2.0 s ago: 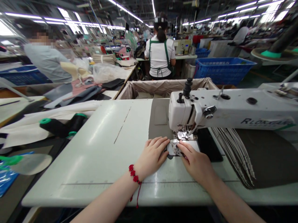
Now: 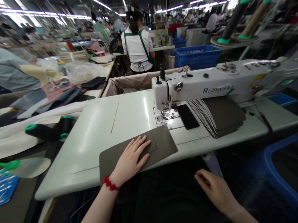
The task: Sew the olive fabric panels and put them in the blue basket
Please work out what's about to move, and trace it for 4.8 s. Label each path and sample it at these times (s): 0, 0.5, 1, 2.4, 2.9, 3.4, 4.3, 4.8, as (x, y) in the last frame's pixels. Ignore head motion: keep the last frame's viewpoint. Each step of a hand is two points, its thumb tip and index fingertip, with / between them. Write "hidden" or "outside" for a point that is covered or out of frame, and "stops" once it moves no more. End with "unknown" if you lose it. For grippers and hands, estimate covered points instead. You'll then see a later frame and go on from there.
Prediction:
olive fabric panel with pocket: (139, 154) (144, 154) (144, 153) hidden hidden (83, 132) stops
olive fabric panel with pocket: hidden hidden hidden hidden outside (223, 171) (155, 155) (157, 153)
small metal thread snips: (203, 180) (189, 158) (183, 156) hidden outside (291, 207) (167, 128) (168, 128)
left hand: (147, 155)/(150, 142) (179, 157)/(180, 153) (177, 156)/(178, 158) unknown
right hand: (198, 178)/(195, 177) (191, 162)/(190, 162) (184, 160)/(185, 162) unknown

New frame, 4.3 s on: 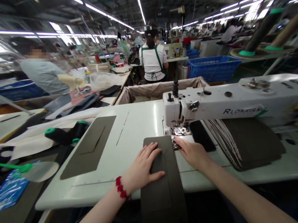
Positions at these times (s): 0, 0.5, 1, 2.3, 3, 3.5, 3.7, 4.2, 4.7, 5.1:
olive fabric panel with pocket: (162, 183) (164, 179) (163, 180) (162, 182) (162, 182) (163, 182) (163, 182) (161, 180) (166, 173) (166, 172)
small metal thread snips: (177, 147) (178, 147) (180, 150) (169, 154) (170, 154) (170, 154) (169, 154) (175, 149) stops
left hand: (164, 173)/(163, 151) (167, 172)/(162, 140) (169, 155)/(163, 150) (166, 151)/(164, 152) (166, 151)/(164, 152) (166, 151)/(165, 152) (163, 144)/(162, 146) (168, 169)/(169, 149) (173, 166)/(174, 143) unknown
right hand: (181, 148)/(174, 138) (182, 148)/(175, 140) (177, 153)/(181, 156) (171, 155)/(173, 156) (171, 156)/(174, 156) (171, 156)/(174, 157) (170, 155)/(173, 157) (179, 150)/(172, 139) stops

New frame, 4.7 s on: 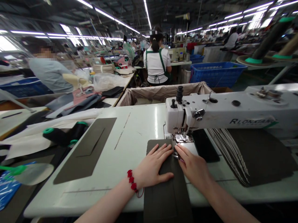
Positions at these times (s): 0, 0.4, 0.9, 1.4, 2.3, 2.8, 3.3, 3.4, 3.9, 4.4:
olive fabric panel with pocket: (165, 185) (165, 183) (165, 182) (164, 178) (164, 157) (161, 141) (158, 128) (158, 127) (157, 122) (156, 123)

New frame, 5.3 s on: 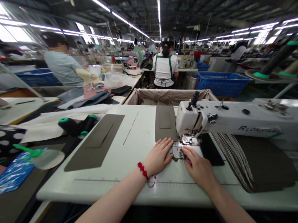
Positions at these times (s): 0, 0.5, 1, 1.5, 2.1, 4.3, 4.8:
olive fabric panel with pocket: (165, 123) (157, 151) (147, 174) (147, 176) (147, 176) hidden hidden
small metal thread snips: (185, 158) (186, 157) (218, 206) (205, 209) (200, 205) outside hidden
left hand: (174, 155)/(175, 141) (170, 155)/(164, 140) (169, 191)/(178, 174) (193, 199)/(194, 199) (193, 199)/(194, 199) unknown
right hand: (188, 158)/(182, 148) (189, 159)/(182, 150) (217, 213)/(215, 213) (206, 218)/(206, 219) (202, 210)/(201, 216) outside unknown

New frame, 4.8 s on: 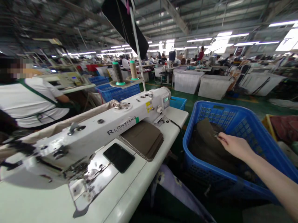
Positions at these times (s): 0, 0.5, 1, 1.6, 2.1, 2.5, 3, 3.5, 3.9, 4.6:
olive fabric panel with pocket: (214, 144) outside outside outside outside outside outside outside (70, 222) (50, 205)
small metal thread snips: (219, 138) (128, 218) (82, 212) (93, 203) stops
right hand: (220, 140)/(220, 141) outside (94, 205)/(71, 208) (103, 194)/(85, 196) stops

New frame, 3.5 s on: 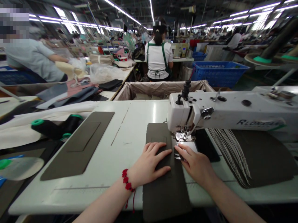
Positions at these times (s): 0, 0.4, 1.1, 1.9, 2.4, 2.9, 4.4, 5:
olive fabric panel with pocket: (163, 165) (162, 152) (159, 131) (158, 119) (158, 119) (158, 120) (140, 191) (142, 194)
small metal thread snips: (178, 157) (178, 157) (177, 157) (178, 158) (178, 158) (178, 157) (206, 210) (197, 203)
left hand: (169, 168)/(173, 151) (169, 165)/(173, 150) (167, 162)/(173, 151) (168, 157)/(170, 141) (167, 157)/(169, 140) (167, 155)/(164, 138) (194, 207)/(195, 203) (194, 212)/(195, 216)
right hand: (184, 158)/(176, 147) (184, 158)/(176, 147) (185, 159)/(176, 147) (185, 158)/(176, 148) (184, 158)/(176, 148) (184, 158)/(176, 148) (207, 219)/(207, 220) (203, 210)/(203, 214)

